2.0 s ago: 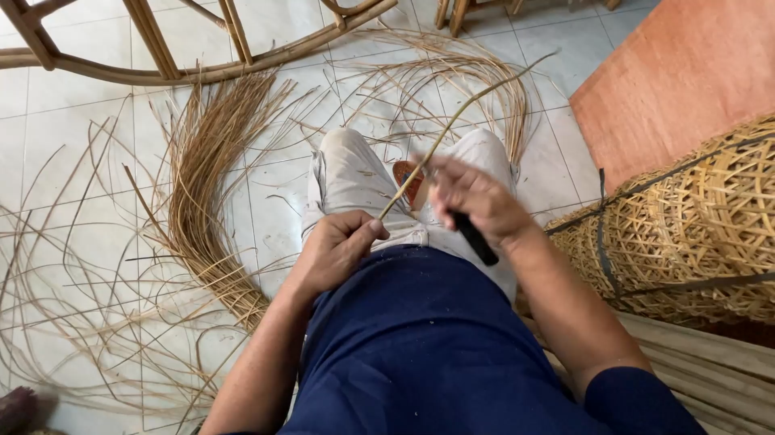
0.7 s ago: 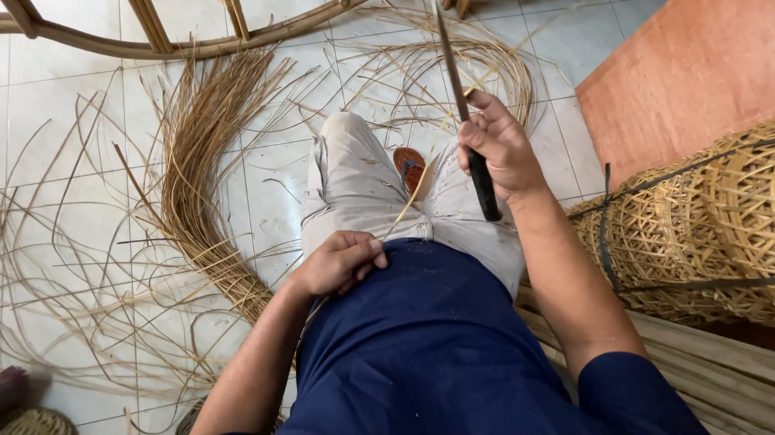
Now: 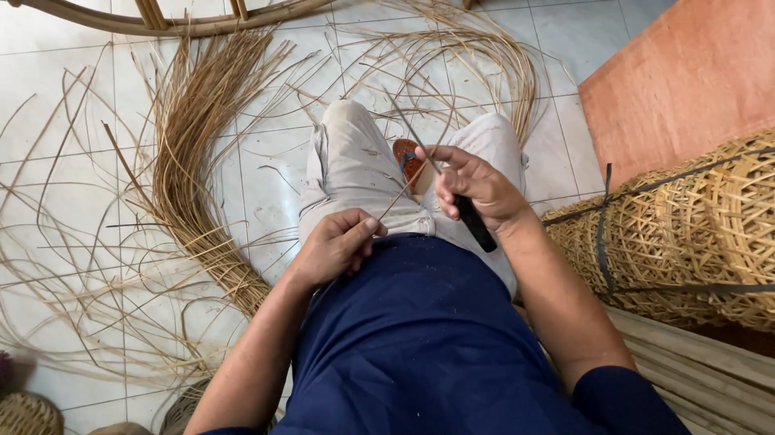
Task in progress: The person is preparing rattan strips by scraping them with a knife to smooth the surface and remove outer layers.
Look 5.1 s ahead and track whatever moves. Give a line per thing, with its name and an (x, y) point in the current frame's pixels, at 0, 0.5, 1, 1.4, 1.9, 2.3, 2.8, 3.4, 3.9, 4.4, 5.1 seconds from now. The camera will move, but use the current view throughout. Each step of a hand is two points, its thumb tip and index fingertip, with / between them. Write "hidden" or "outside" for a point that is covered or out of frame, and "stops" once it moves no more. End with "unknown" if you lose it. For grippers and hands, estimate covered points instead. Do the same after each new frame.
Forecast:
black-handled knife: (438, 173) (440, 166) (411, 201) (403, 209) (457, 182) (455, 180) (397, 215) (427, 204) (434, 208) (450, 159) (441, 192)
left hand: (374, 222)/(381, 234) (384, 221)/(383, 225) (386, 222)/(383, 226) (386, 230)/(383, 233) (385, 241)/(382, 243) (386, 245)/(382, 246) (388, 231)/(385, 230) (386, 219)/(375, 223) (387, 230)/(382, 235) (360, 241)/(356, 243) (367, 231)/(369, 235)
right hand: (440, 176)/(421, 149) (437, 171)/(423, 146) (416, 212)/(398, 188) (412, 224)/(391, 194) (454, 181)/(436, 147) (452, 182)/(430, 145) (412, 235)/(391, 204) (422, 200)/(403, 164) (425, 202)/(402, 170) (449, 167)/(442, 147) (433, 176)/(416, 161)

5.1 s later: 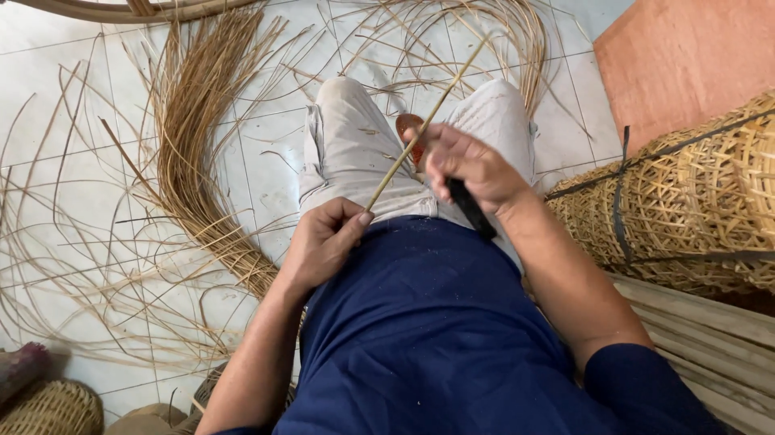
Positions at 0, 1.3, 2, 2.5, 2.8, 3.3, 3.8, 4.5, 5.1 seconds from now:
black-handled knife: (441, 172) (400, 195) (460, 168) (424, 177) (434, 180) (436, 187) (395, 182) (389, 189) (388, 181)
long thin rattan strip: (386, 181) (413, 186) (395, 167) (400, 173) (394, 181) (400, 189) (407, 165) stops
left hand: (366, 216)/(370, 220) (396, 215)/(387, 213) (380, 203)/(380, 204) (387, 204)/(391, 202) (371, 219)/(375, 216) (378, 228)/(379, 222) (408, 185)/(411, 191) (401, 192)/(399, 197) (398, 188)/(398, 198)
right hand: (431, 155)/(413, 140) (420, 213)/(392, 182) (456, 130)/(426, 125) (415, 175)/(397, 151) (421, 174)/(403, 146) (426, 183)/(405, 148) (404, 203)/(384, 164) (399, 210)/(378, 169) (396, 203)/(381, 154)

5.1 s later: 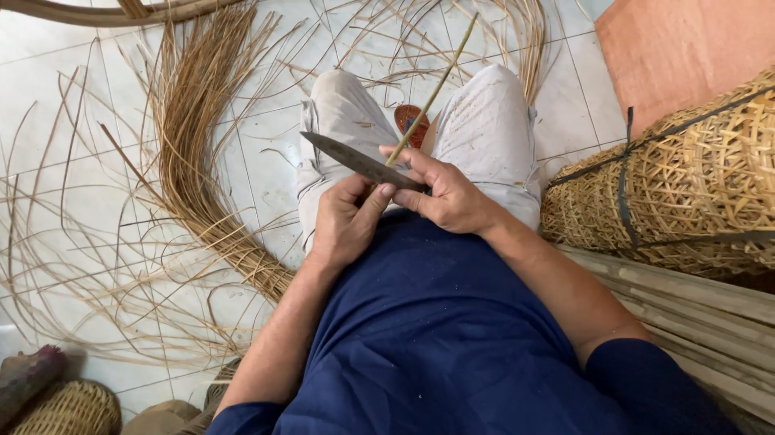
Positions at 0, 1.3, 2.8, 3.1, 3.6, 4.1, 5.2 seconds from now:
black-handled knife: (383, 173) (401, 155) (434, 181) (468, 141) (393, 196) (466, 157) (431, 194)
long thin rattan strip: (396, 153) (394, 169) (392, 168) (401, 169) (410, 174) (400, 177) (393, 173)
left hand: (392, 179)/(393, 190) (388, 188)/(392, 171) (373, 197)/(380, 197) (374, 201)/(382, 203) (381, 204)/(388, 210) (374, 207)/(379, 210) (380, 192)/(376, 192)
right hand: (391, 195)/(374, 145) (393, 176)/(408, 172) (423, 174)/(405, 146) (458, 137)/(436, 91) (412, 215)/(380, 175) (444, 144)/(429, 114) (417, 183)/(393, 163)

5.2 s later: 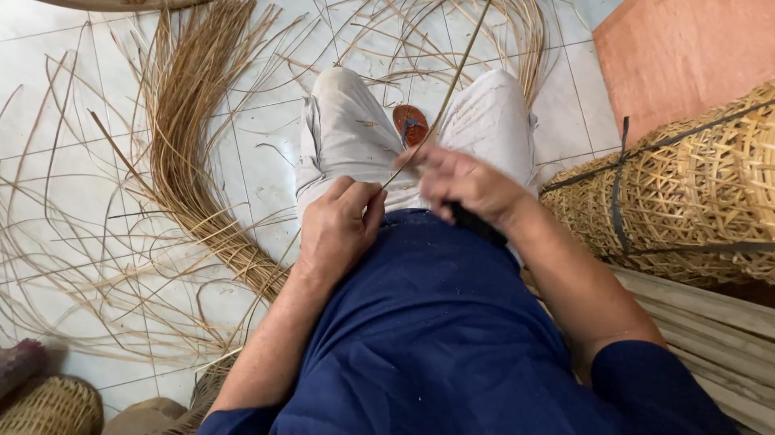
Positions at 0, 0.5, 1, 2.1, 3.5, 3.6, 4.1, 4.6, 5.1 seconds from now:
black-handled knife: (434, 197) (437, 176) (461, 137) (460, 166) (398, 183) (400, 179) (393, 191) (385, 193) (397, 169)
long thin rattan strip: (396, 175) (396, 169) (405, 180) (395, 185) (413, 165) (410, 160) (403, 169) (398, 169) (399, 150)
left hand: (383, 194)/(378, 193) (381, 194)/(378, 194) (382, 213)/(381, 207) (368, 220)/(372, 221) (391, 192)/(396, 198) (386, 188)/(392, 194) (392, 202)/(393, 206) (397, 191)/(399, 206) (379, 188)/(383, 178)
right hand: (420, 186)/(396, 165) (428, 174)/(403, 142) (464, 145)/(434, 109) (454, 164)/(426, 116) (417, 205)/(390, 158) (412, 200)/(387, 155) (403, 213)/(379, 164) (400, 212)/(385, 158) (402, 189)/(398, 155)

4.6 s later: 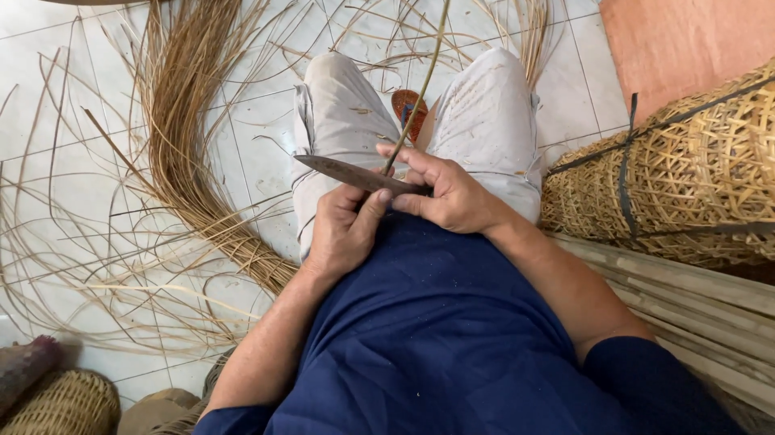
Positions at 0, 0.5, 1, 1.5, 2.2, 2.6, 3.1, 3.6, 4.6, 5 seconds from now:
black-handled knife: (380, 182) (391, 157) (380, 182) (389, 159) (377, 183) (379, 174) (377, 180) (503, 108) (444, 169) (441, 159)
long thin rattan strip: (392, 157) (393, 138) (389, 156) (394, 141) (386, 156) (389, 157) (395, 151) (383, 152) (393, 168) (392, 158)
left hand: (391, 180)/(394, 196) (374, 178)/(378, 167) (384, 182)/(397, 181) (375, 175)/(372, 175) (377, 187)/(393, 181) (376, 183)/(375, 183) (382, 184)/(387, 187) (361, 189)/(371, 177) (372, 189)/(389, 197) (370, 184)/(388, 193)
right hand: (396, 202)/(379, 146) (397, 178)/(392, 143) (393, 202)/(372, 152) (394, 178)/(385, 144) (393, 200)/(392, 157) (392, 192)/(395, 152) (386, 190)/(366, 152) (500, 93)/(504, 93) (424, 159)/(389, 122) (428, 156)/(395, 109)

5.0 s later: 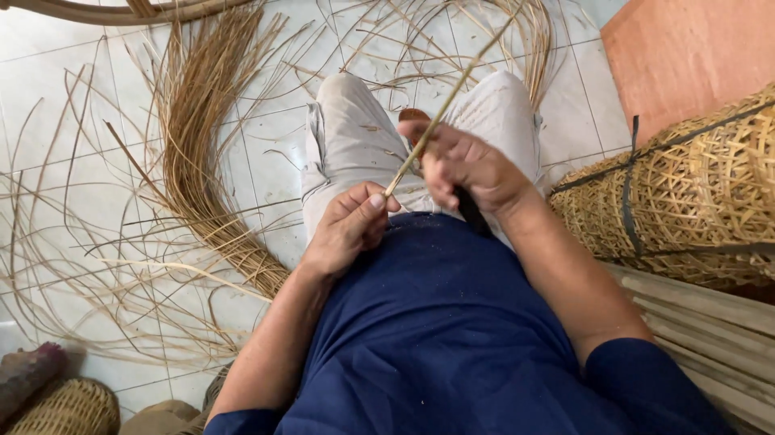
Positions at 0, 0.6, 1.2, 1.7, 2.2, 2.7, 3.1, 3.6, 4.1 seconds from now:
black-handled knife: (448, 175) (482, 146) (399, 199) (475, 164) (401, 204) (487, 149) (453, 173) (413, 198) (411, 174)
left hand: (379, 197)/(396, 207) (383, 210)/(390, 216) (381, 207)/(383, 208) (379, 202)/(388, 201) (384, 203)/(390, 224) (379, 217)/(388, 228) (384, 212)/(379, 209) (388, 206)/(391, 203) (394, 203)/(406, 187)
right hand: (436, 171)/(405, 128) (470, 139)/(448, 95) (412, 216)/(383, 180) (460, 149)/(454, 147) (415, 225)/(387, 191) (477, 143)/(457, 101) (448, 160)/(427, 136) (423, 213)/(396, 186) (421, 193)/(404, 146)

